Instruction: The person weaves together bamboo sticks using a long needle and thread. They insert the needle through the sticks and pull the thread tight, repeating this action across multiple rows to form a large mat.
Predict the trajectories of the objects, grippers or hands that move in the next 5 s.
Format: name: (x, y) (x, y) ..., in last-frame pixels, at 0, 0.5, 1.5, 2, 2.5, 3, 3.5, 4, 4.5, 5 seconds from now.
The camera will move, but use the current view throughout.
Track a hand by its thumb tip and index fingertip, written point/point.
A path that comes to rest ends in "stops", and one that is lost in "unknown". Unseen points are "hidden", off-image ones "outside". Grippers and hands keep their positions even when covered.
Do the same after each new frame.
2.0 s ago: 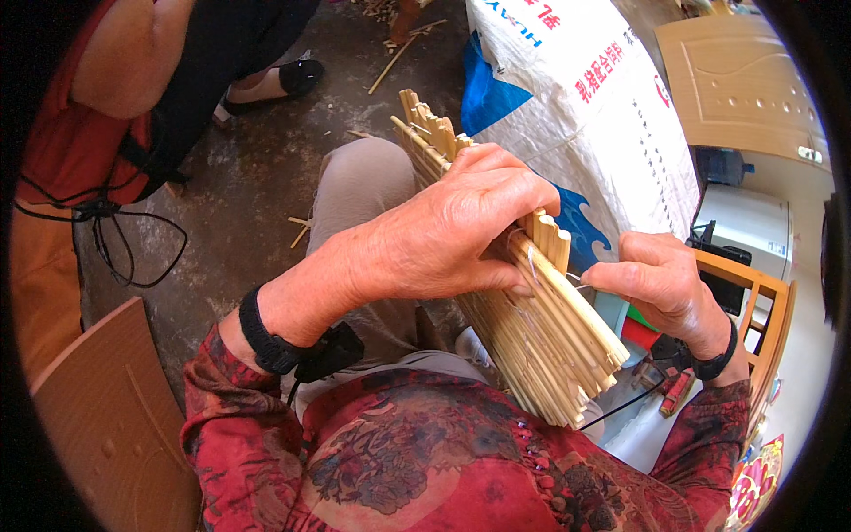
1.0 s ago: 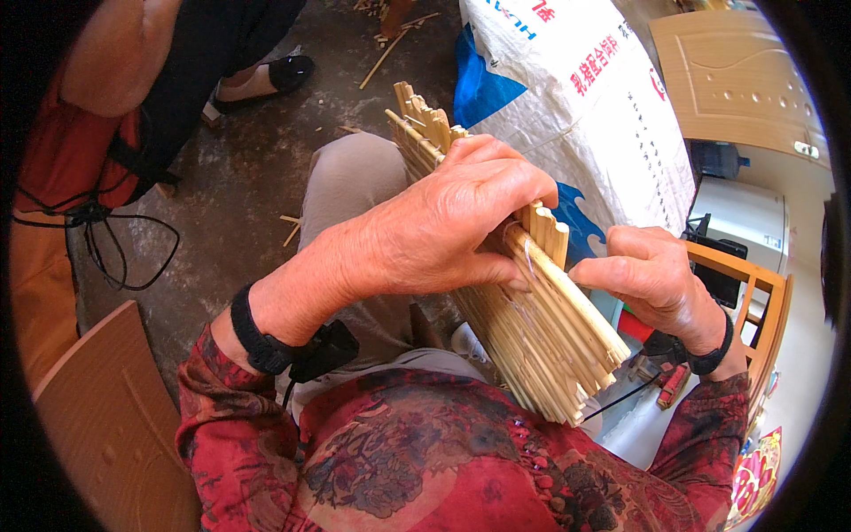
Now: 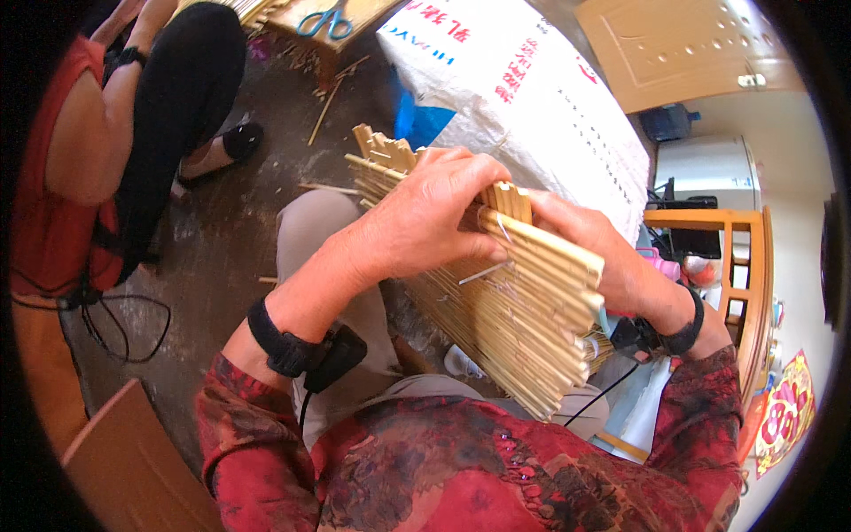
stitched bamboo stick mat: (492, 286) (521, 270) (579, 284) (577, 268) (581, 267) (574, 268) (578, 272) (577, 271) (595, 265) (577, 258)
long metal needle: (481, 274) (481, 274) (505, 255) (516, 246) (549, 295) (574, 335) (591, 366) (574, 333) (542, 280) (542, 397)
white thread: hidden hidden hidden hidden hidden (593, 351) (613, 338) (581, 337) (660, 322) (662, 415)
left hand: (486, 248)/(503, 185) (548, 236)/(550, 179) (566, 269)/(573, 239) (577, 276)/(570, 252) (579, 274)/(578, 248) (586, 259)/(575, 240) (587, 272)/(588, 240) (583, 279)/(588, 250) (588, 278)/(599, 250) (583, 243)/(587, 221)
right hand: (525, 260)/(506, 199) (589, 355)/(597, 322) (686, 243)/(701, 214) (605, 276)/(587, 277) (603, 280)/(583, 290) (587, 402)/(580, 402) (631, 392)/(628, 389) (593, 360)/(606, 336) (636, 372)/(631, 362) (624, 527)/(609, 525)

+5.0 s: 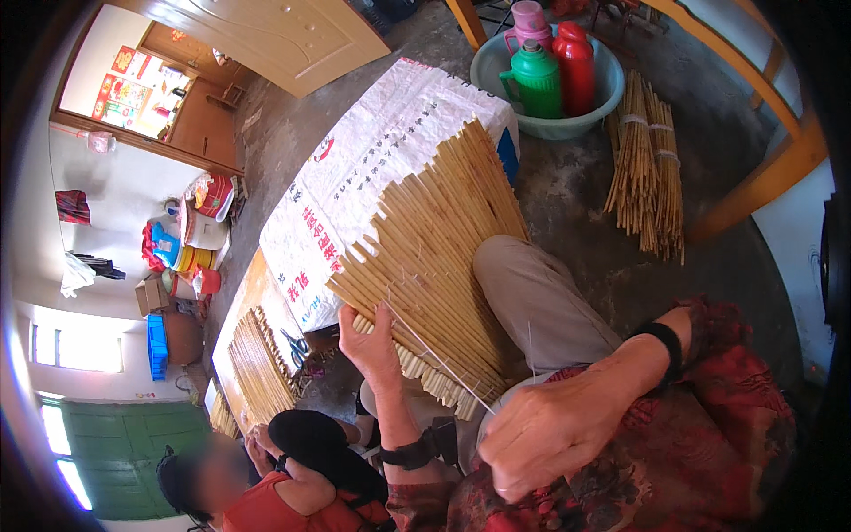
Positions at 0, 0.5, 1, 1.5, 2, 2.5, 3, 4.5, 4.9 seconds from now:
long metal needle: (531, 348) (545, 385) (573, 365) hidden hidden hidden (478, 324) (400, 301) (400, 301)
white thread: (445, 366) (462, 360) (504, 329) (545, 303) (554, 283) (533, 307) (493, 353) (414, 273) (414, 272)
left hand: (382, 305)/(367, 300) (388, 298)/(373, 293) (424, 329)/(403, 305) (428, 371)/(426, 357) (428, 373)/(423, 358) (458, 383)/(447, 360) (467, 348)/(469, 344) (399, 328)/(384, 312) (397, 325)/(384, 315)
right hand: (524, 499)/(519, 493) (552, 506)/(543, 495) (629, 413)/(625, 399) (660, 223)/(659, 226) (684, 161)/(689, 167) (603, 251)/(610, 241) (473, 342)/(467, 323) (423, 303)/(409, 297) (422, 303)/(410, 298)

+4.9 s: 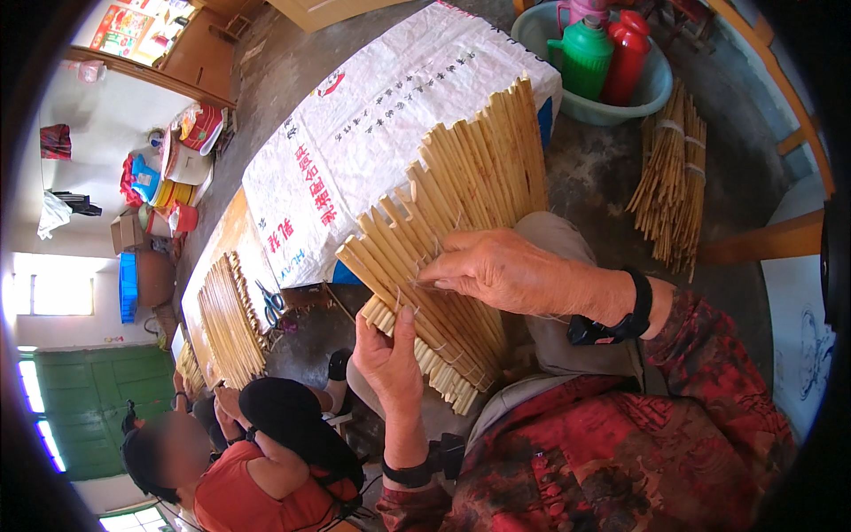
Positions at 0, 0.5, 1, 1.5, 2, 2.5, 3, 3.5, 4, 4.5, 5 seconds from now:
stitched bamboo stick mat: (452, 223) (452, 224) (521, 230) (603, 278) (610, 273) stops
long metal needle: (416, 282) (417, 283) (532, 303) hidden hidden hidden hidden hidden hidden hidden hidden
left hand: (405, 309)/(389, 293) (407, 309)/(389, 293) (503, 326)/(481, 310) (612, 379)/(615, 357) (631, 380)/(632, 355) (639, 370)/(640, 350) (636, 368)/(637, 345) (617, 369)/(630, 329) (620, 363)/(629, 325) (612, 363)/(622, 325) (615, 363)/(620, 326)
right hand: (444, 289)/(429, 280) (443, 286)/(429, 278) (559, 305)/(545, 301) (671, 356)/(659, 341) (687, 348)/(674, 335) (694, 355)/(685, 338) (686, 344)/(677, 327) (691, 346)/(683, 326) (692, 333)/(681, 318) (683, 335)/(673, 314) (682, 327)/(672, 310)

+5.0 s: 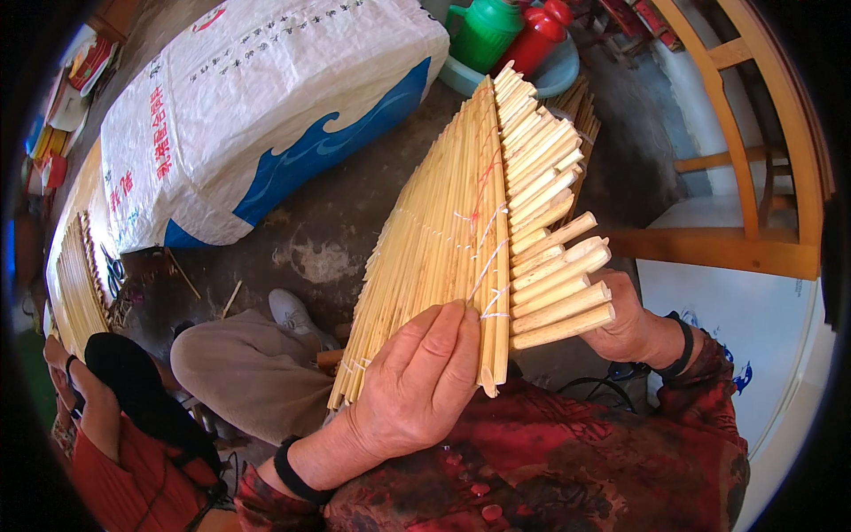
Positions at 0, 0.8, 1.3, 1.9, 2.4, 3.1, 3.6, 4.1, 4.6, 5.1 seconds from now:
stitched bamboo stick mat: (459, 242) (456, 242) (454, 242) (451, 239) (444, 231) (455, 218) (450, 216) (433, 218) (420, 222) (425, 230)
left hand: (463, 356)/(468, 314) (474, 361)/(459, 336) (471, 349)/(466, 345) (478, 360)/(466, 352) (473, 354)/(462, 344) (486, 336)/(504, 288) (481, 339)/(500, 285) (497, 314)/(501, 267) (452, 314)/(448, 286) (449, 317)/(450, 284)
right hand: (551, 319)/(539, 298) (537, 327)/(528, 311) (533, 328)/(524, 315) (531, 333)/(523, 307) (530, 331)/(511, 324) (576, 241)/(559, 232) (572, 238)/(556, 225) (551, 255)/(537, 248) (507, 284)/(493, 288) (490, 287)/(482, 296)

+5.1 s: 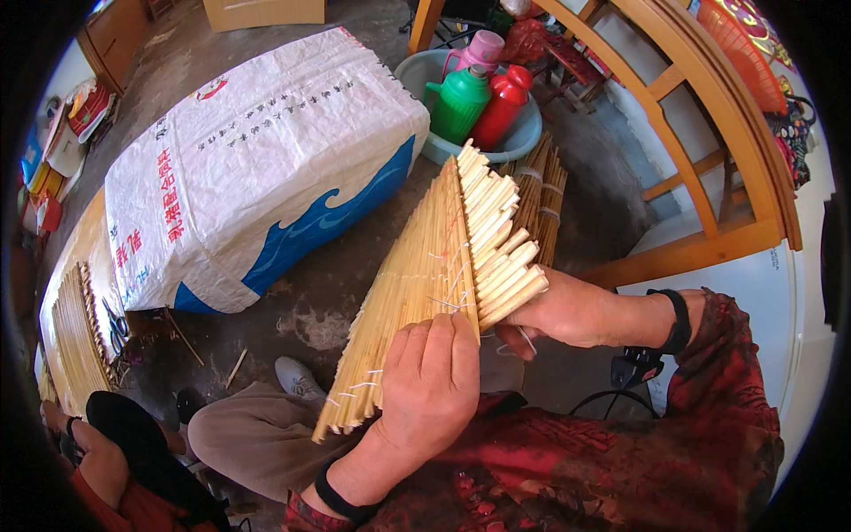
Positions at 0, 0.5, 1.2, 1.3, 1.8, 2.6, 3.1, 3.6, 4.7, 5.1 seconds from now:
stitched bamboo stick mat: (432, 277) (432, 283) (429, 384) (397, 368) (300, 253) (293, 270) (288, 261) (281, 267) (286, 258) (274, 273)
long metal needle: hidden hidden hidden hidden hidden hidden (332, 363) (325, 350) (297, 330) (278, 316)
white thread: (512, 346) (434, 363) (434, 363) (434, 363) (434, 363) (434, 363) (434, 363) (434, 363) (340, 377) (286, 380)
left hand: (459, 345)/(457, 315) (448, 364)/(453, 333) (598, 507)/(609, 480) (567, 493)/(594, 473) (311, 402)/(289, 387) (333, 391)/(331, 366) (330, 378)/(328, 358) (322, 373)/(320, 353) (329, 374)/(326, 356) (330, 364)/(328, 347)
right hand: (488, 316)/(482, 326) (506, 278)/(480, 287) (623, 289)/(601, 228) (616, 285)/(596, 218) (424, 285)/(423, 250) (440, 296)/(426, 277) (349, 366)/(344, 354) (339, 344)/(335, 340) (333, 373)/(341, 363) (271, 315)/(284, 327)

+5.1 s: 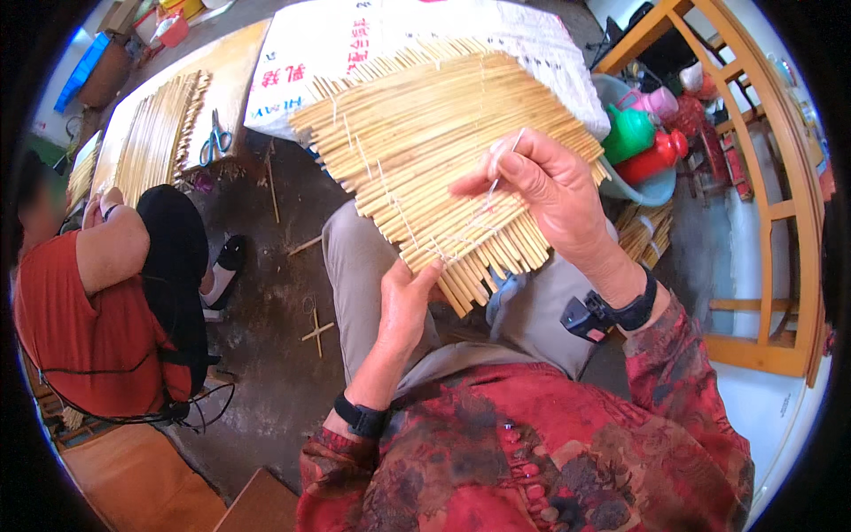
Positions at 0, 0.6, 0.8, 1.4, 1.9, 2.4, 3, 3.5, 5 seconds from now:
stitched bamboo stick mat: (439, 160) (459, 156) (451, 156) (454, 155) (457, 160) (447, 162) stops
long metal needle: (505, 162) (514, 178) (516, 183) (524, 197) (520, 249) (485, 258) (456, 265) stops
white thread: (476, 213) (484, 229) (505, 207) (481, 217) (465, 265) (475, 198) stops
left hand: (439, 260)/(441, 248) (439, 259)/(451, 252) (423, 260)/(444, 257) (440, 255)/(450, 247) (442, 256)/(441, 245) (424, 271)/(443, 264) (430, 272)/(448, 267) (429, 271)/(450, 269) (436, 276)/(448, 267)
right hand: (505, 157)/(497, 176) (496, 241)/(488, 221) (465, 253)/(464, 241) (498, 199)/(494, 214) (485, 272)/(481, 284) (533, 153)/(521, 158) (477, 269)/(466, 260) (493, 262)/(472, 260) (494, 259)/(474, 260)

